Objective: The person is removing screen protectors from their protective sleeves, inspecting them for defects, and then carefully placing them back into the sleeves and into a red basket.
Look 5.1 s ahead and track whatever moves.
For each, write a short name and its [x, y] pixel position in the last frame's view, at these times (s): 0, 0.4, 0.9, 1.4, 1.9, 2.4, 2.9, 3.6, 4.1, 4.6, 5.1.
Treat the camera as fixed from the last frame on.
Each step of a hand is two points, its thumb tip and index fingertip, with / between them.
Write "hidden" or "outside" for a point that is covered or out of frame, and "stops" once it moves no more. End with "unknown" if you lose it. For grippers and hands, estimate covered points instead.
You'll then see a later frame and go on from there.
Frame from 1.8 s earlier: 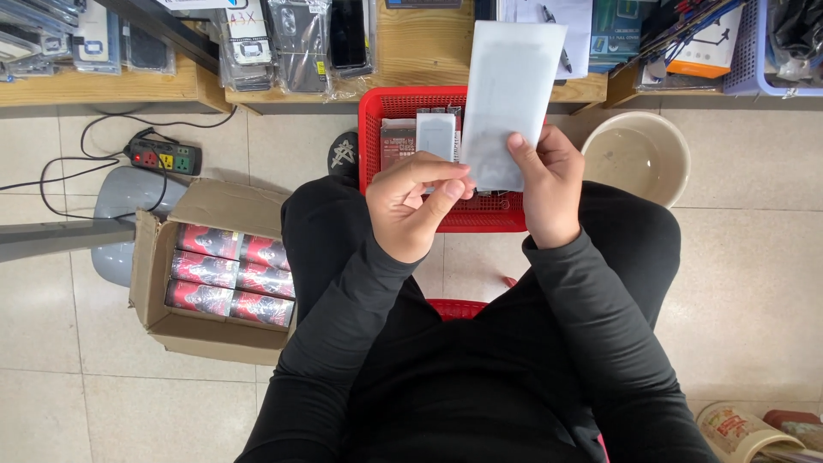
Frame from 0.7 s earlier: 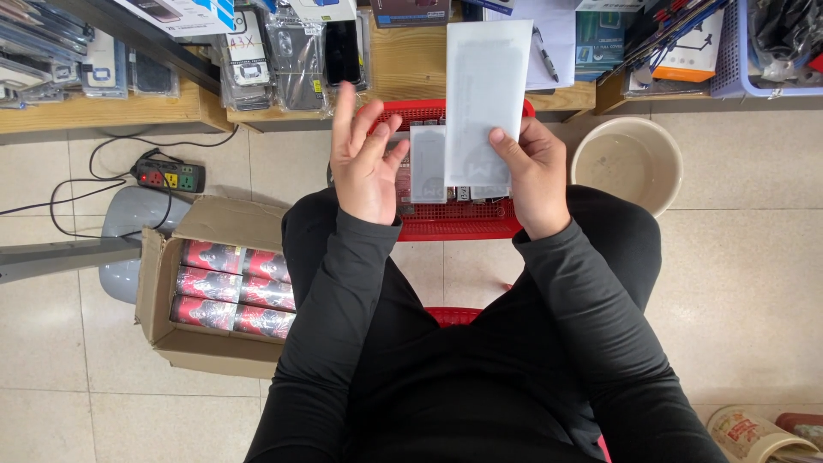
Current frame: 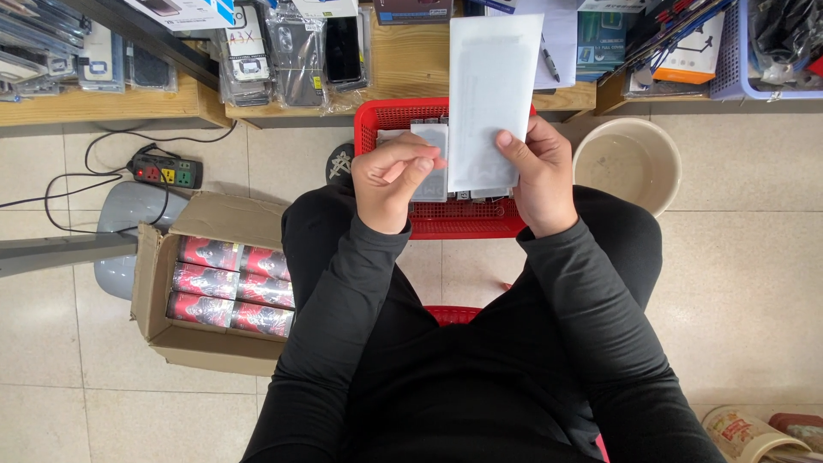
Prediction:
white translucent protective sleeve: [492, 102] [484, 108] [427, 152] [434, 167] [432, 162] [431, 162] [497, 229] [491, 231] [458, 218] [438, 205] [419, 187]
black screen protector with eagle print: hidden hidden hidden hidden [425, 93] [424, 80] [522, 148] [562, 130] [480, 196] [457, 180] [431, 168]
left hand: [435, 159]/[442, 155] [415, 156]/[422, 156] [392, 130]/[430, 118] [385, 132]/[467, 143] [392, 129]/[464, 145] [405, 136]/[463, 139] [493, 189]/[524, 199] [484, 184]/[535, 195] [452, 158]/[512, 166] [442, 153]/[478, 135] [394, 130]/[439, 116]
right hand: [501, 128]/[503, 135] [493, 132]/[497, 139] [450, 174]/[453, 179] [427, 216]/[426, 222] [439, 223]/[429, 206] [440, 214]/[427, 203] [575, 164]/[494, 106] [648, 77]/[592, 41] [511, 136]/[487, 127] [491, 171]/[483, 103] [435, 228]/[413, 169]

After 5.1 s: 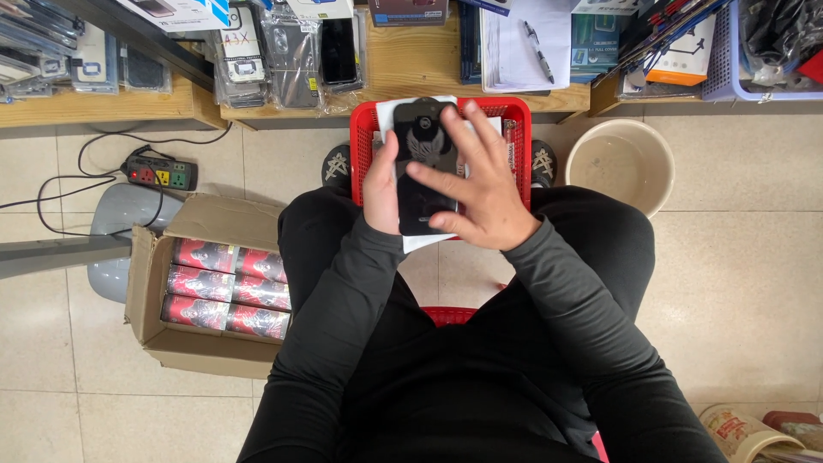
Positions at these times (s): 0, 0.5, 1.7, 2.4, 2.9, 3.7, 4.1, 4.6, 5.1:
white translucent protective sleeve: [414, 186] [380, 171] [391, 177] [431, 216] [386, 171] [436, 210] [432, 208] [440, 203] [410, 182]
black screen protector with eagle print: [426, 167] [395, 149] [403, 152] [457, 191] [397, 147] [458, 189] [449, 180] [444, 177] [407, 151]
left hand: [388, 130]/[433, 115] [351, 118]/[424, 108] [363, 119]/[430, 112] [436, 154]/[481, 157] [345, 109]/[427, 104] [444, 156]/[470, 138] [422, 150]/[471, 148] [415, 137]/[469, 134] [378, 122]/[421, 113]
right hand: [430, 226]/[407, 168] [402, 265]/[375, 219] [403, 269]/[376, 221] [484, 184]/[472, 110] [400, 275]/[368, 224] [470, 193]/[458, 124] [481, 180]/[474, 108] [487, 173]/[476, 100] [452, 230]/[424, 156]

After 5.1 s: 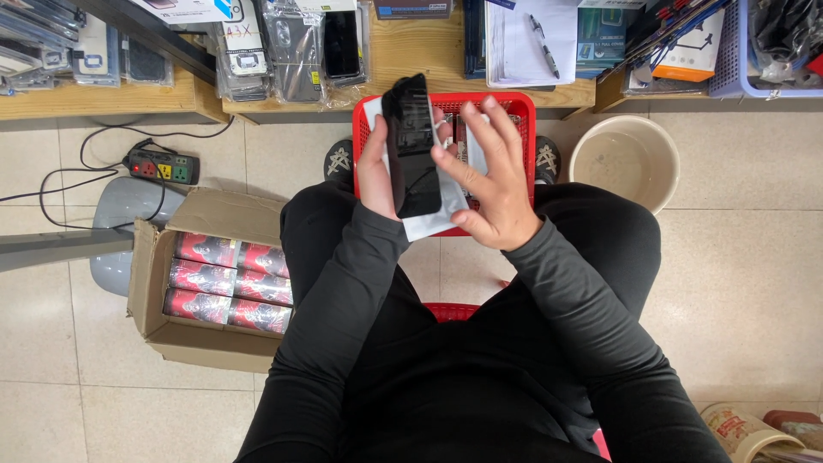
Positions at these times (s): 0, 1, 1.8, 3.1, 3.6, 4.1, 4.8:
white translucent protective sleeve: [414, 177] [406, 173] [413, 179] [428, 183] [448, 196] [467, 168] [436, 156]
black screen protector with eagle print: [411, 147] [416, 147] [416, 152] [431, 157] [468, 184] [480, 179] [503, 173]
left hand: [383, 117]/[426, 108] [371, 118]/[395, 78] [369, 117]/[399, 75] [396, 117]/[413, 87] [450, 159]/[480, 107] [508, 196]/[477, 105] [461, 153]/[439, 96]
right hand: [457, 226]/[430, 151] [429, 277]/[404, 222] [465, 280]/[443, 219] [452, 274]/[429, 222] [482, 228]/[452, 175] [494, 169]/[507, 99] [549, 127]/[498, 96]

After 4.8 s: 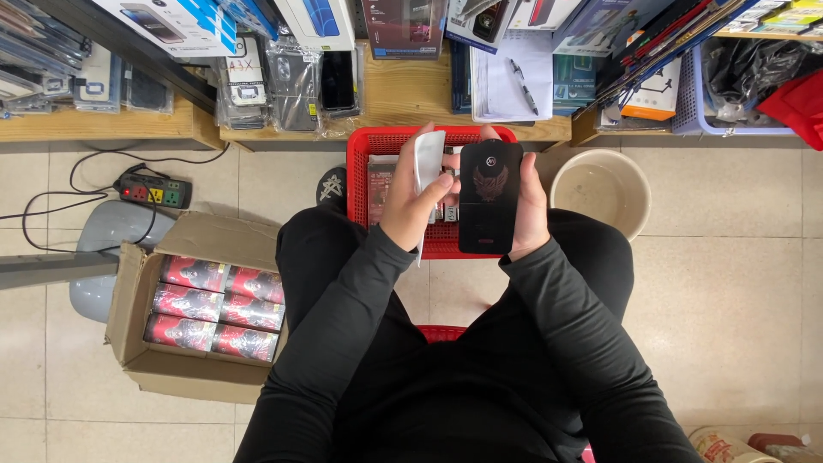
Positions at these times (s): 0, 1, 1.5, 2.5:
white translucent protective sleeve: [427, 180] [429, 184] [430, 185] [449, 208]
black screen protector with eagle print: [489, 197] [487, 192] [488, 193] [459, 181]
left hand: [450, 177]/[430, 126] [452, 165]/[439, 129] [452, 166]/[441, 132] [475, 184]/[475, 152]
right hand: [529, 155]/[482, 128] [528, 151]/[484, 122] [530, 154]/[490, 126] [488, 158]/[494, 126]

